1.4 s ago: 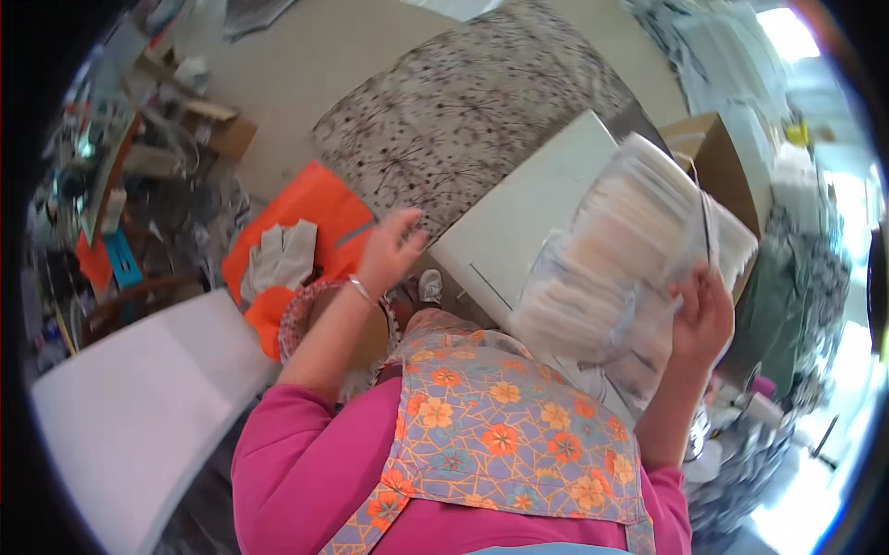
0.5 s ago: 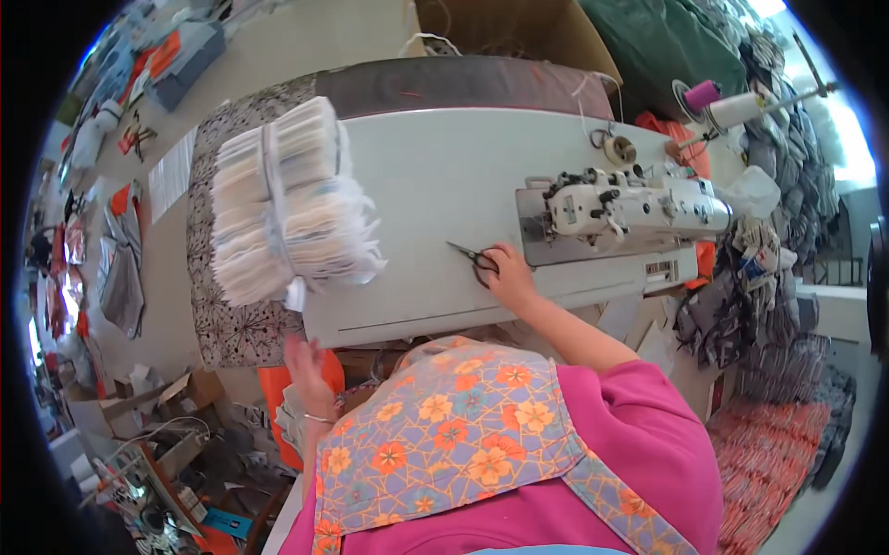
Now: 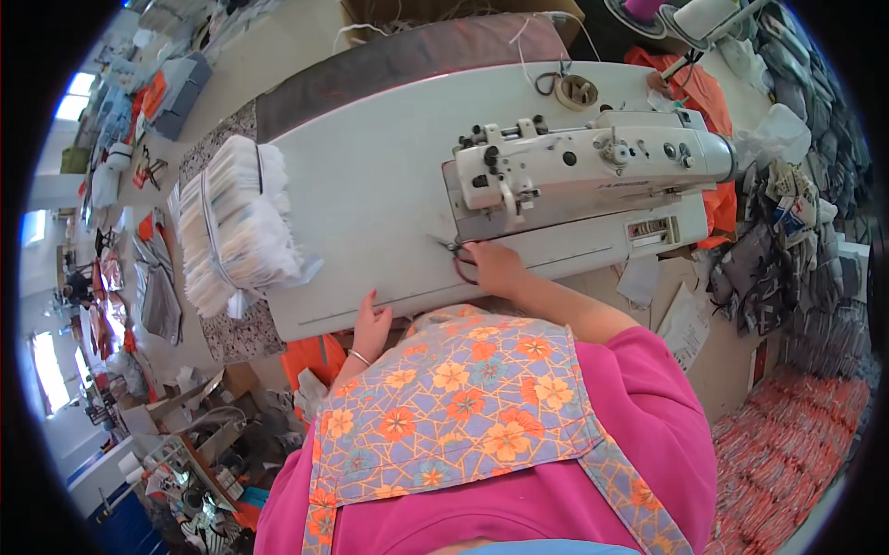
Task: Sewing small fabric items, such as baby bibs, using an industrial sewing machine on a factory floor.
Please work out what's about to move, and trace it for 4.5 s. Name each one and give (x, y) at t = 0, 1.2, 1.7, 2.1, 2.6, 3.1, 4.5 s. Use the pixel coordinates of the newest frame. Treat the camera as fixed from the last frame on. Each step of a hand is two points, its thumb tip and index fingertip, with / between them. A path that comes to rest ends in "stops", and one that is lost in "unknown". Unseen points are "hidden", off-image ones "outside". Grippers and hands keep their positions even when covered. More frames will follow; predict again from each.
red-handled scissors: (458, 255) (603, 221) stops
wooden chair: hidden hidden (556, 350) (549, 346) (539, 360) (527, 369) hidden
left hand: (389, 311)/(375, 293) (396, 318)/(381, 287) (388, 321)/(378, 288) (375, 328)/(367, 293) (372, 330)/(358, 291) (381, 338)/(368, 296) (409, 329)/(396, 311)
right hand: (479, 265)/(471, 248) (559, 332)/(554, 321) (573, 368)/(574, 362) (537, 364)/(550, 358) (539, 362)/(547, 368) (519, 353)/(521, 351) (542, 300)/(541, 293)

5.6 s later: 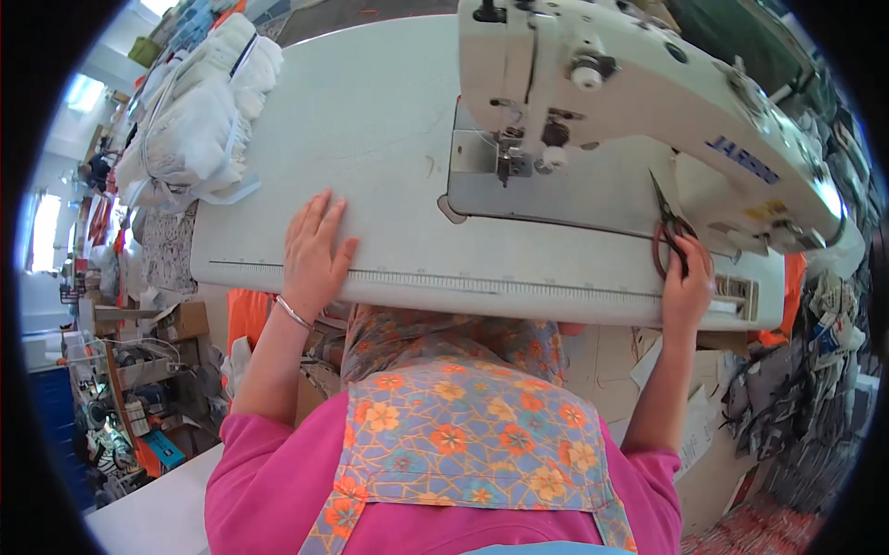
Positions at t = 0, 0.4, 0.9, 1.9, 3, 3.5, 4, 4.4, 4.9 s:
stack of white bibs with blue print: (187, 146) (187, 146) (187, 146) (216, 142) (221, 271) (217, 293) (233, 209) (246, 192) (238, 177)
cream fabric bundle with dark striped tie: (236, 62) (236, 62) (236, 62) (187, 80) (112, 235) (97, 286) (178, 158) (158, 170) (116, 234)
red-handled scissors: (671, 226) (674, 242) (683, 240) (686, 231) (671, 251) stops
light blue fabric ribbon: hidden hidden hidden hidden (145, 334) (141, 318) (138, 307) (137, 300) (141, 346)
grey-white striped fabric strap: (150, 125) (150, 125) (147, 122) (141, 115) (163, 240) (155, 260) (160, 183) (166, 196) (213, 176)
left hand: (348, 234)/(334, 197) (352, 251)/(343, 203) (340, 263)/(329, 223) (135, 119)/(140, 114) (181, 290)/(182, 293) (190, 315)/(200, 321) (101, 234)/(108, 206) (185, 282)/(180, 277) (230, 255)/(231, 254)
right hand: (679, 254)/(682, 239) (681, 266)/(683, 252) (689, 253)/(691, 239) (691, 238)/(694, 227) (127, 188)/(111, 136) (85, 261)/(74, 232) (263, 67)/(292, 62) (262, 116)/(287, 77) (227, 300)/(208, 294)

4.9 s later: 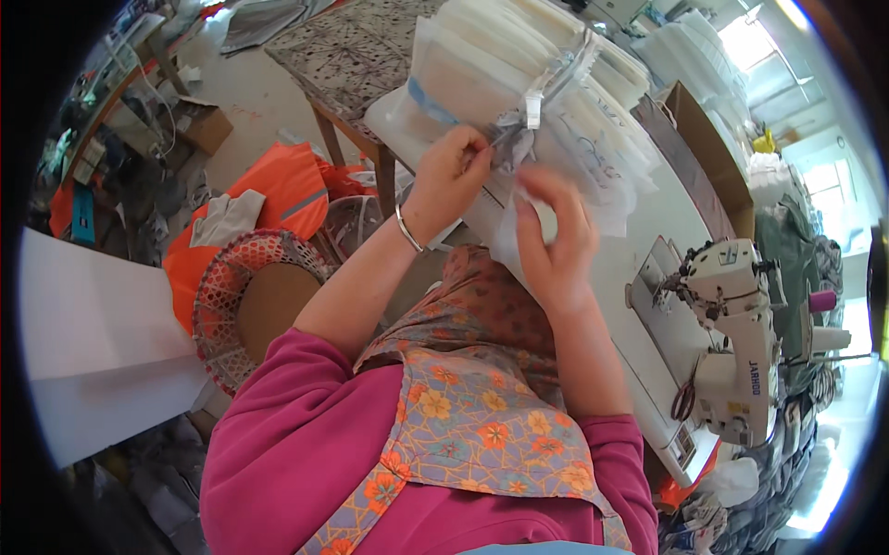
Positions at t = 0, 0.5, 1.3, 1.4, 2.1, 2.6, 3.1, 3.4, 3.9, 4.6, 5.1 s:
stack of white bibs with blue print: (514, 108) (518, 107) (516, 124) (523, 118) (516, 113) (337, 138) (313, 125) (481, 145) (478, 159) (452, 127) (452, 127)
light blue fabric ribbon: (431, 104) (431, 104) (431, 104) (431, 104) (354, 53) (322, 35) (267, 169) (500, 119) (497, 133) (445, 110) (445, 110)
grey-white striped fabric strap: (542, 97) (539, 112) (544, 133) (544, 130) (369, 107) (369, 107) (369, 107) (369, 107) (369, 107) hidden hidden
left hand: (485, 156)/(481, 154) (516, 135)/(514, 139) (475, 175)/(475, 165) (482, 165)/(483, 149) (493, 195)/(485, 179) (267, 160)/(265, 147) (266, 172)/(260, 162) (469, 135)/(485, 117) (386, 182)/(400, 163) (339, 142)/(342, 131) (353, 314)/(343, 305)
right hand: (525, 206)/(532, 186) (618, 140)/(614, 132) (539, 178)/(551, 168) (546, 178)/(555, 168) (588, 175)/(616, 131) (581, 158)/(610, 141) (517, 86)/(532, 71) (560, 151)/(543, 131) (559, 208)/(549, 183) (536, 178)/(535, 158) (564, 278)/(556, 268)

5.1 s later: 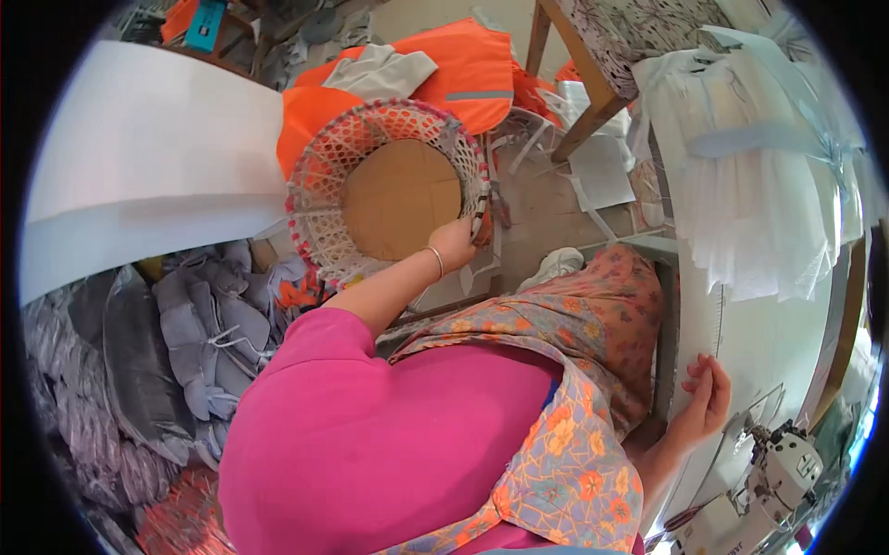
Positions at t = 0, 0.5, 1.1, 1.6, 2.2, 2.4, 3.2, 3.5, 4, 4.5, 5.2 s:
woven basket with cardboard bottom: (392, 197) (405, 185) (405, 185) (405, 185) (415, 191) (418, 192) (494, 184) (525, 203) stops
left hand: (482, 243)/(474, 226) (516, 271)/(526, 256) (423, 278)/(422, 274) (330, 263)/(324, 266) (323, 245)/(334, 241) (329, 250)/(339, 245) (474, 299)/(479, 295) (498, 247)/(504, 249) (652, 388)/(672, 394) (709, 397)/(742, 396) (705, 389)/(731, 387)
right hand: (707, 375)/(708, 361) (700, 381)/(703, 366) (702, 385)/(702, 372) (732, 381)/(729, 369) (738, 381)/(732, 377) (735, 385)/(730, 382) (707, 358)/(708, 345) (683, 404)/(689, 397) (672, 505)/(685, 509) outside (739, 553)/(734, 547)

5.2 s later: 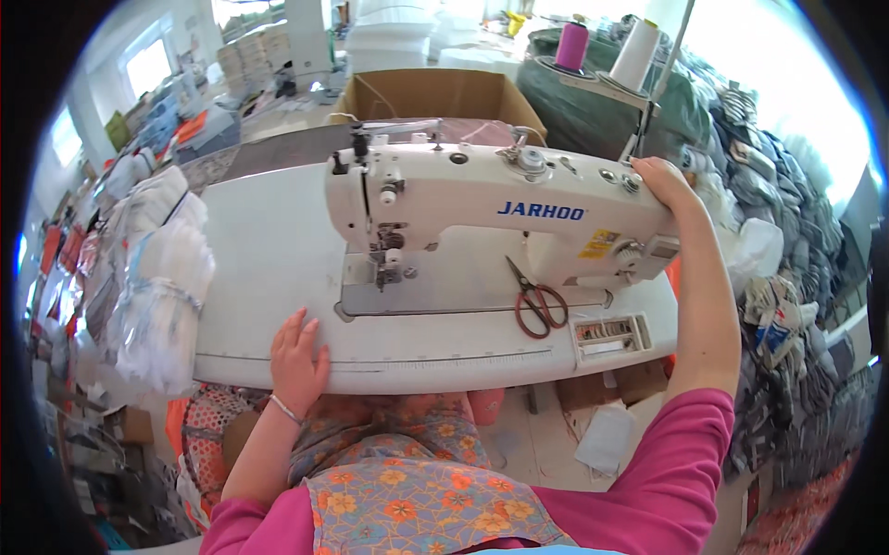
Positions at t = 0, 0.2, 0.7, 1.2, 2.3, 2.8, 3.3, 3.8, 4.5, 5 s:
light blue fabric ribbon: (150, 287) (150, 287) (159, 281) (168, 275) (169, 278) (156, 279) (162, 271) (178, 235) (183, 237) (193, 230)
left hand: (317, 350)/(311, 322) (319, 347)/(312, 320) (320, 340)/(315, 318) (145, 308)/(129, 286) (124, 313)/(124, 307) (82, 321)/(93, 314) (113, 337)/(118, 337) (107, 317)/(103, 301) (145, 276)/(144, 269) (150, 275)/(150, 270)
right hand: (631, 159)/(633, 170) (627, 161)/(632, 170) (535, 323)/(529, 312) (483, 342)/(481, 334) (145, 294)/(146, 286) (142, 299)/(146, 289) (144, 286)/(147, 281) (147, 249)/(145, 233) (160, 262)/(164, 258) (160, 239)/(165, 236)

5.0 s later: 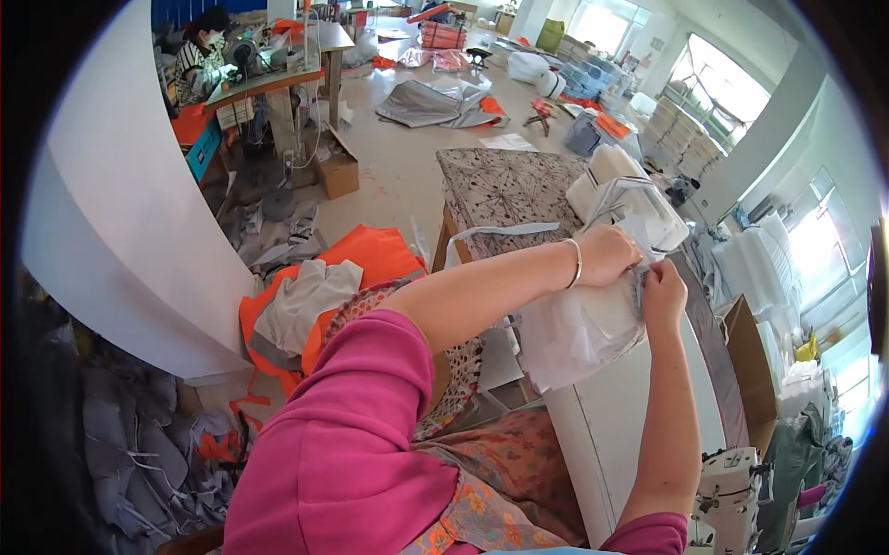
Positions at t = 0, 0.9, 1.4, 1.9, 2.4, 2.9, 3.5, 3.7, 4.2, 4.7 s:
red-handled scissors: outside outside (654, 515) (661, 348) (650, 327) (649, 332) (688, 419) (659, 513) outside outside
light blue fabric ribbon: (640, 275) (611, 260) (634, 267) (636, 262) (639, 261) (647, 258) (618, 217) (626, 216) (570, 238) (489, 272)
left hand: (624, 270)/(625, 266) (613, 240)/(609, 234) (633, 264)/(628, 256) (633, 252)/(627, 249) (630, 262)/(627, 260) (630, 263)/(631, 257) (603, 206)/(606, 203) (610, 200)/(611, 197) (541, 216)/(544, 208) (487, 293)/(486, 268)
right hand: (652, 268)/(653, 270) outside (639, 534)/(654, 513) (660, 313)/(634, 339) (658, 297)/(633, 324) (637, 318)/(638, 329) (691, 414)/(670, 415) (656, 507)/(649, 503) outside (638, 523)/(646, 514)

